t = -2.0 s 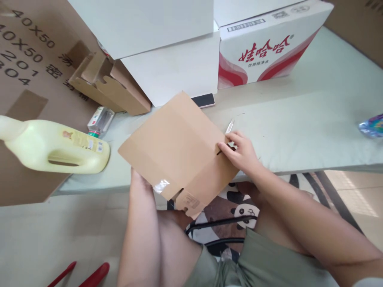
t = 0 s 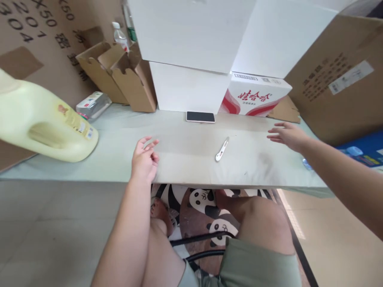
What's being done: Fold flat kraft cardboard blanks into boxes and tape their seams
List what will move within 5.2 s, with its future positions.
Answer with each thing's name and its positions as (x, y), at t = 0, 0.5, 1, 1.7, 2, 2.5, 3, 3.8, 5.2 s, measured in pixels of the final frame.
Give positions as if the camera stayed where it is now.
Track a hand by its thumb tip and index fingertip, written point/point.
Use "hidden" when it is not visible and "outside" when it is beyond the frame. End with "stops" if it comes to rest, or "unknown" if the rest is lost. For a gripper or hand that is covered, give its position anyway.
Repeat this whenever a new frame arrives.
kraft cardboard box: (135, 81) (135, 81) (137, 82) (195, 150) (198, 150) (201, 164) (192, 159) (200, 142) (175, 168)
left hand: (155, 150)/(151, 138) (147, 149)/(145, 137) (130, 143)/(131, 145) (159, 144)/(170, 142) (171, 140)/(173, 141) (177, 144)/(170, 133) (159, 142)/(163, 137) (179, 146)/(184, 157) (164, 141)/(163, 136)
right hand: (269, 130)/(274, 125) (163, 111)/(159, 103) (136, 101)/(135, 101) (230, 158)/(225, 150) (236, 159)/(243, 140) (248, 165)/(233, 161) (243, 155)/(230, 145) (223, 172)/(223, 148) (220, 157)/(219, 149)

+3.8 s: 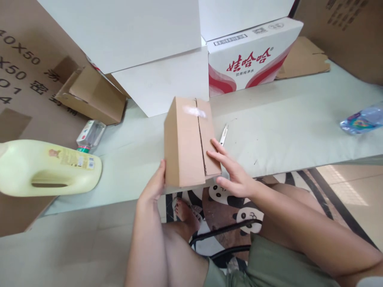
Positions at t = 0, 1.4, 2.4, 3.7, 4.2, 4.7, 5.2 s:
kraft cardboard box: (190, 143) (174, 177) (204, 166) (218, 161) (214, 161) (209, 155) (207, 154)
white utility knife: (223, 136) (222, 139) (244, 115) (224, 165) (219, 160) (212, 155) (226, 157)
left hand: (164, 158)/(179, 163) (143, 160)/(141, 154) (169, 158)/(169, 148) (188, 161)/(185, 153) (188, 161)/(185, 153) (184, 160)/(180, 151) (184, 159)/(178, 150)
right hand: (215, 180)/(207, 151) (219, 152)/(218, 143) (251, 134)/(244, 122) (228, 169)/(221, 176) (224, 162)/(216, 169) (215, 158)/(203, 157) (227, 158)/(212, 159)

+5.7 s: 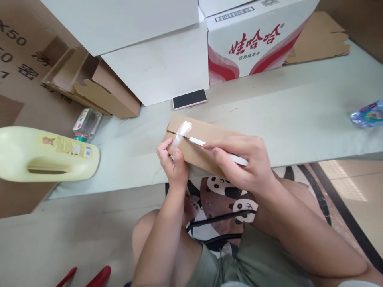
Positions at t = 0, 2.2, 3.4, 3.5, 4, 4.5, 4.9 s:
kraft cardboard box: (200, 143) (183, 148) (179, 131) (179, 134) (183, 142) (171, 155) (165, 143)
white utility knife: (215, 150) (223, 118) stops
left hand: (175, 150)/(171, 140) (133, 151)/(153, 147) (148, 150)/(143, 145) (147, 149)/(143, 146) (144, 151)/(140, 148) (140, 154)/(139, 155) (117, 148)/(130, 144)
right hand: (215, 149)/(201, 152) (223, 134)/(206, 135) unknown

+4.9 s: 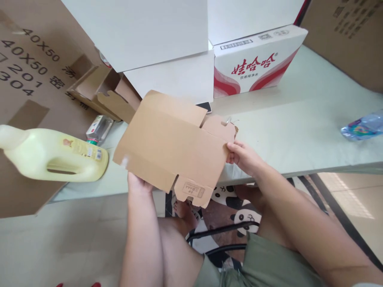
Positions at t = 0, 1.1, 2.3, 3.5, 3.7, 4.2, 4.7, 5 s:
kraft cardboard box: (175, 147) (299, 64) stops
kraft cardboard box: (121, 98) (121, 98) (122, 98) (176, 156) (178, 158) (163, 150) (191, 138) (187, 146)
left hand: (132, 150)/(144, 147) (124, 158)/(141, 156) (98, 166)/(107, 166) (134, 146)/(133, 141) (148, 145)/(141, 136) (123, 153)/(124, 145) (177, 157)/(185, 170) (165, 149)/(163, 144)
right hand: (224, 143)/(223, 149) (294, 97)/(298, 93) (125, 110)/(123, 109) (196, 154)/(191, 143) (194, 171)/(188, 157) (198, 161)/(189, 145) (209, 152)/(201, 136) (201, 154)/(196, 147)

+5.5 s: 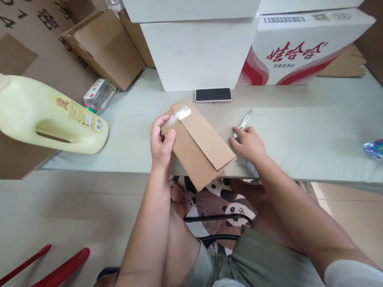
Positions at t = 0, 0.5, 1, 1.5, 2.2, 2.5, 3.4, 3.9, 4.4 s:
kraft cardboard box: (197, 143) (210, 143) (223, 146) (220, 148) (225, 143) (209, 142) (206, 121) (205, 131) (211, 127)
white utility knife: (243, 124) (257, 106) (246, 136) (229, 140) (295, 145) (262, 130) (273, 128) stops
left hand: (175, 128)/(169, 117) (186, 129)/(178, 119) (207, 135)/(197, 122) (207, 135)/(198, 123) (201, 134)/(192, 122) (182, 127)/(176, 117) (172, 134)/(163, 113) (162, 128)/(158, 117) (164, 125)/(158, 115)
right hand: (231, 137)/(233, 129) (250, 123)/(249, 109) (229, 131)/(222, 130) (217, 140)/(208, 131) (273, 134)/(265, 135) (249, 135)/(253, 122) (229, 148)/(234, 131) (243, 132)/(239, 140) (252, 129)/(248, 134)

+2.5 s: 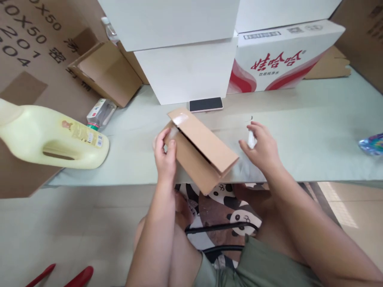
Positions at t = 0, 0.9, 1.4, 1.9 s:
kraft cardboard box: (200, 151) (196, 132) (196, 141) (202, 137)
white utility knife: (252, 136) (261, 133) stops
left hand: (173, 139)/(168, 130) (164, 147)/(156, 127) (155, 141)/(153, 131) (156, 139)/(153, 129)
right hand: (240, 142)/(243, 128) (219, 156)/(224, 139) (232, 140)/(230, 147) (240, 136)/(238, 140)

